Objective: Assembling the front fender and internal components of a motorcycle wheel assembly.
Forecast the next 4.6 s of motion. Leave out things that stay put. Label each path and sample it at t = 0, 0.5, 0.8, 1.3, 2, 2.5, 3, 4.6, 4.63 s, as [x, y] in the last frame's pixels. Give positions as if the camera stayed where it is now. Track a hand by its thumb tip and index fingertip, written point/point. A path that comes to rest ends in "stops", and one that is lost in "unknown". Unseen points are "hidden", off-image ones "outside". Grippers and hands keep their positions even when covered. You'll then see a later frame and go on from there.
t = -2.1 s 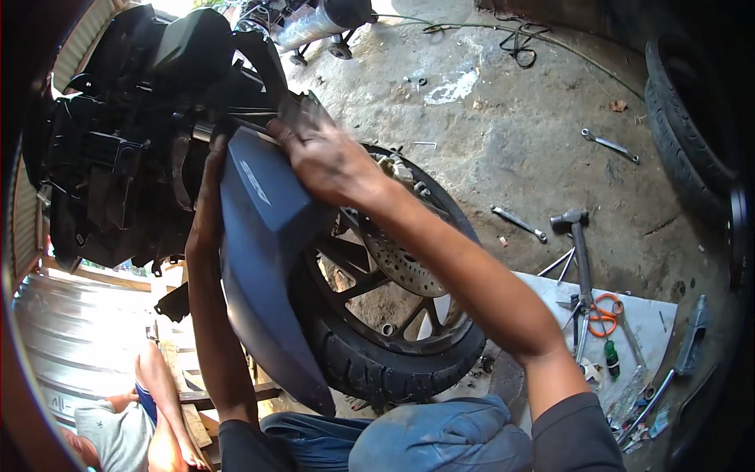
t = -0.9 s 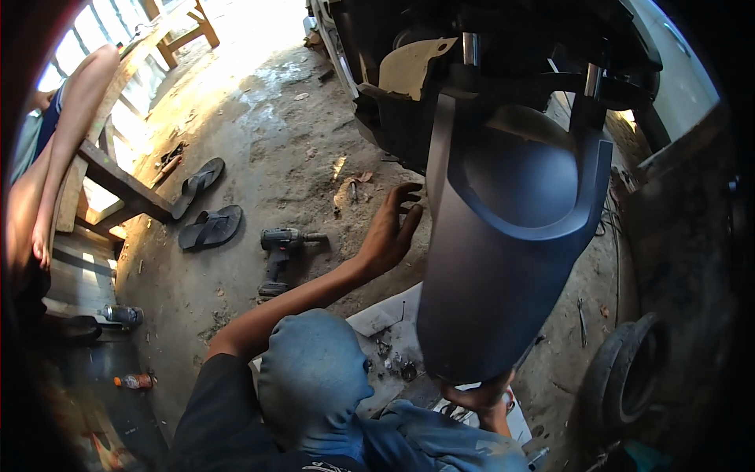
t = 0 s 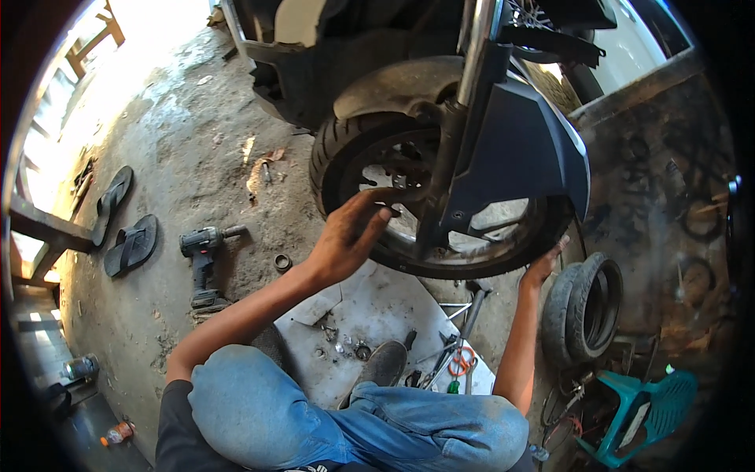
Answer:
dark blue front fender: [525, 147] [505, 138] [503, 145] [490, 154] [477, 182] [481, 171] [482, 166] [503, 140] [504, 140]
small brass-toned bolt: hidden hidden hidden hidden hidden hidden [344, 323] [449, 224] [449, 222]
left hand: [386, 213]/[392, 196] [410, 210]/[410, 167] [440, 170]/[426, 144] [440, 171]/[420, 135] [445, 191]/[444, 137] [436, 198]/[409, 160] [436, 221]/[423, 162] [428, 213]/[420, 177] [428, 213]/[421, 178]
right hand: [545, 244]/[559, 237] [435, 223]/[487, 195] [430, 213]/[482, 188] [422, 211]/[470, 191] [404, 296]/[408, 290] [356, 345]/[358, 332] [345, 328]/[341, 320] [456, 230]/[460, 221] [453, 229]/[460, 223]

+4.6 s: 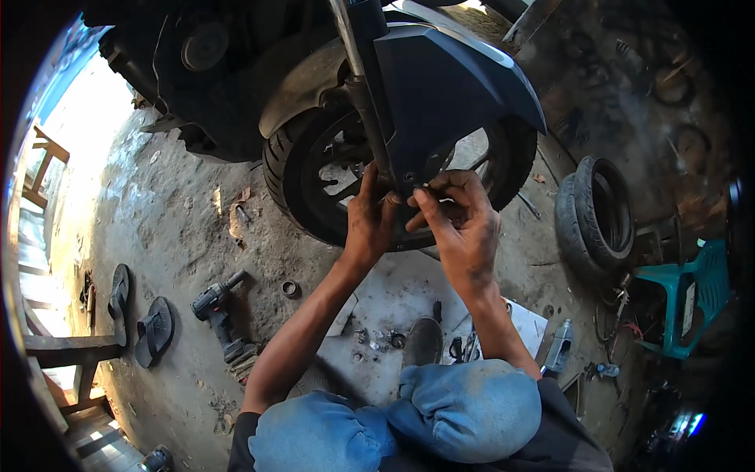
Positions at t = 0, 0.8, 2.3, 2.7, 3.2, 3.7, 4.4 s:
dark blue front fender: [448, 88] [460, 88] stops
small brass-toned bolt: [420, 190] [410, 176] [413, 179] stops
right hand: [426, 195]/[432, 186] [413, 182]/[427, 176] [407, 189]/[426, 178] stops

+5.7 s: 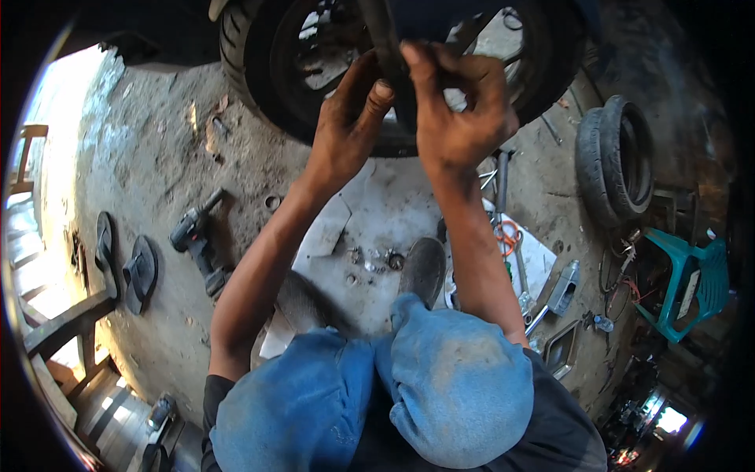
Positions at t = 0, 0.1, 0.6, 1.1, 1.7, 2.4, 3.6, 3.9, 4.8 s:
dark blue front fender: [454, 12] [444, 22] outside outside stops
small steel bolt: [356, 254] [356, 254] [352, 248] [319, 108] hidden hidden hidden hidden hidden
left hand: [390, 89]/[381, 67] [365, 120]/[367, 108] [350, 262]/[350, 250] [326, 127]/[334, 131] outside outside outside outside outside/[307, 4]
right hand: [401, 60]/[435, 56] [409, 57]/[441, 56] [407, 60]/[439, 53] [417, 232]/[420, 224] [392, 211]/[383, 204] [365, 77]/[341, 71] outside [325, 2]/outside outside

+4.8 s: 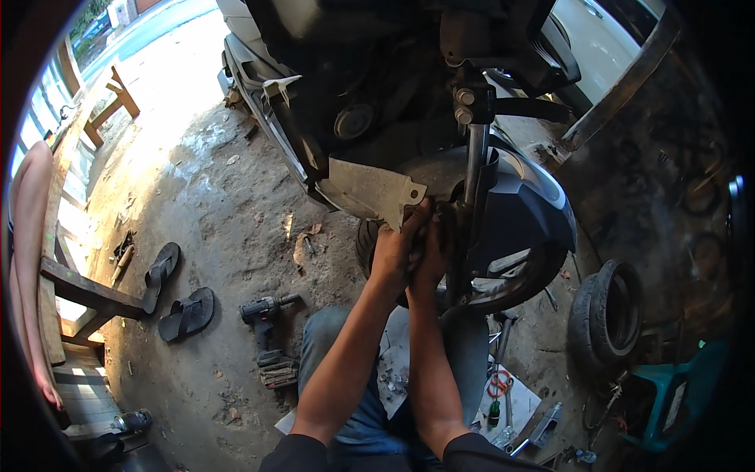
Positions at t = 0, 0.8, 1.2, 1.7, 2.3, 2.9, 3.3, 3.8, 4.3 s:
right hand: [436, 218]/[435, 206] [435, 224]/[428, 219] [428, 221]/[424, 219] [429, 223]/[422, 220] [430, 218]/[423, 221] [420, 218]/[416, 220] [425, 216]/[420, 225] [424, 220]/[419, 224] [433, 222]/[431, 234]

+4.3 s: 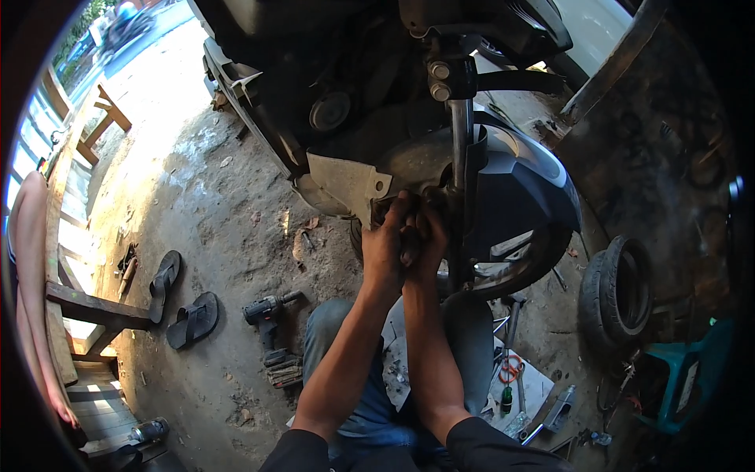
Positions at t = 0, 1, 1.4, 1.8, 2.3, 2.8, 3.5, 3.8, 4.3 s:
right hand: [426, 208]/[424, 221] [437, 209]/[424, 199] [433, 211]/[423, 216] [430, 212]/[421, 208] [435, 210]/[424, 205] stops

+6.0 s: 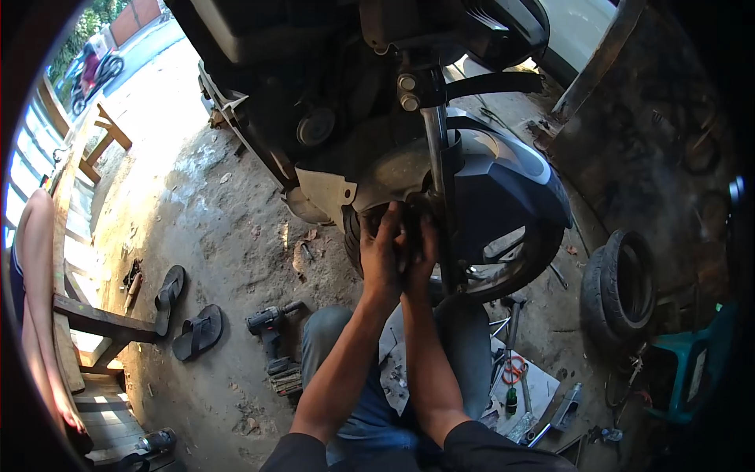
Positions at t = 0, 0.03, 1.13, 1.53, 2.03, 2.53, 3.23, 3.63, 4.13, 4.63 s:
left hand: [386, 209]/[394, 208] [387, 210]/[394, 209] [381, 218]/[390, 211] [384, 217]/[396, 209] [401, 207]/[416, 213] [410, 200]/[418, 212] [419, 201]/[413, 219] [426, 202]/[419, 225] [431, 199]/[433, 210] [449, 204]/[449, 208]
right hand: [429, 219]/[408, 212] [429, 219]/[409, 211] [428, 218]/[411, 208] [427, 220]/[409, 210] [446, 258]/[439, 236] [539, 330]/[536, 312] [526, 348]/[522, 335] [526, 341]/[518, 328] [462, 235]/[437, 217] [473, 213]/[444, 190]

